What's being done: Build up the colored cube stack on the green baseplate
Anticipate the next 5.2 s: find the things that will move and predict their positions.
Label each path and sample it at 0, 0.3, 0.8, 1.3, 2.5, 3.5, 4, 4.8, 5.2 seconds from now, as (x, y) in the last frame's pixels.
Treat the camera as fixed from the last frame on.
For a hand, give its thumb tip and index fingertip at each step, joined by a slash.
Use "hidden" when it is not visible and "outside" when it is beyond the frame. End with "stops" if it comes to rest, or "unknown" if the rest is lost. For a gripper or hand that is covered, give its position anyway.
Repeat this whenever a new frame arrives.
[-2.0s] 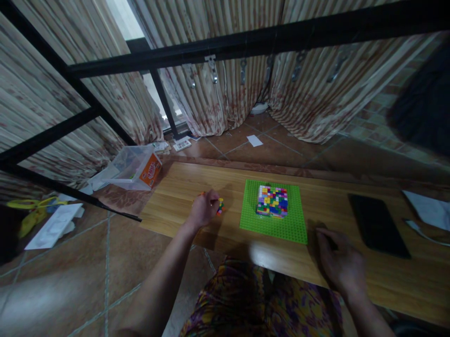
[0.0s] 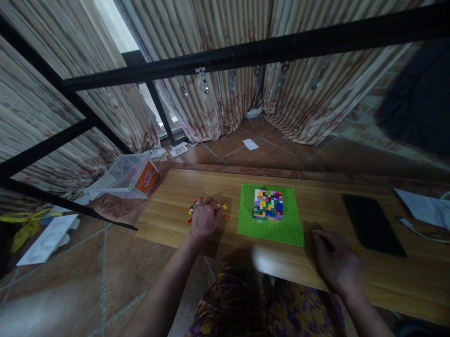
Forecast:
left hand: (217, 210)/(218, 213) (231, 208)/(232, 212) (258, 205)/(262, 206) (260, 204)/(261, 204) (260, 200)/(258, 204) (233, 215)/(234, 217) (214, 230)/(216, 228) (214, 226)/(215, 228) (235, 216)/(240, 214)

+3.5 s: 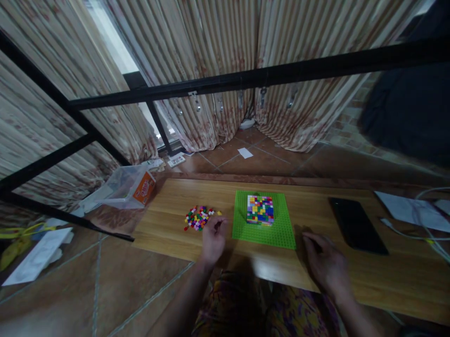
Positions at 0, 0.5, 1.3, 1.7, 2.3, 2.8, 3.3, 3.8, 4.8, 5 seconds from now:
left hand: (227, 221)/(229, 223) (210, 237)/(211, 235) (210, 233)/(211, 234) (229, 222)/(234, 219) (245, 209)/(250, 209) (248, 208)/(254, 212) (249, 207)/(254, 203) (251, 207)/(255, 208) (253, 205)/(249, 202) (254, 205)/(250, 203)

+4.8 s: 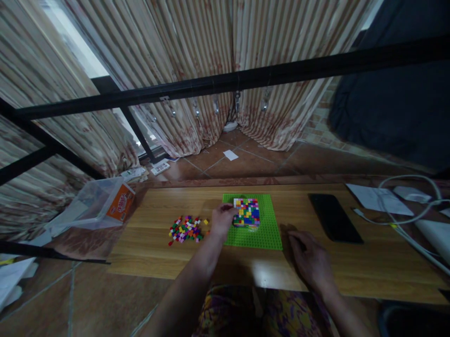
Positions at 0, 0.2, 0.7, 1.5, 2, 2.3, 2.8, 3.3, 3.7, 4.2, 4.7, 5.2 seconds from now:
small orange building brick: (207, 233) (207, 233) (207, 233) hidden hidden hidden (235, 210) (233, 208) (234, 208) (236, 208) hidden hidden
left hand: (239, 210)/(235, 208) (239, 210)/(235, 208) (201, 235)/(203, 232) (211, 224)/(213, 226) (231, 211)/(237, 210) (233, 212)/(238, 208) (239, 212)/(235, 208) (235, 206)/(235, 207) (235, 207)/(236, 206) (236, 207)/(237, 206) (232, 210)/(236, 209) (237, 229)/(239, 220)
right hand: (292, 238)/(287, 235) (291, 238)/(287, 235) (291, 239)/(288, 236) (292, 239)/(288, 236) (292, 238)/(288, 235) (292, 238)/(288, 235) (292, 238)/(288, 235) (292, 238)/(288, 235) (292, 238)/(288, 236) (291, 238)/(288, 235) (291, 234)/(287, 232) (238, 200)/(238, 197)

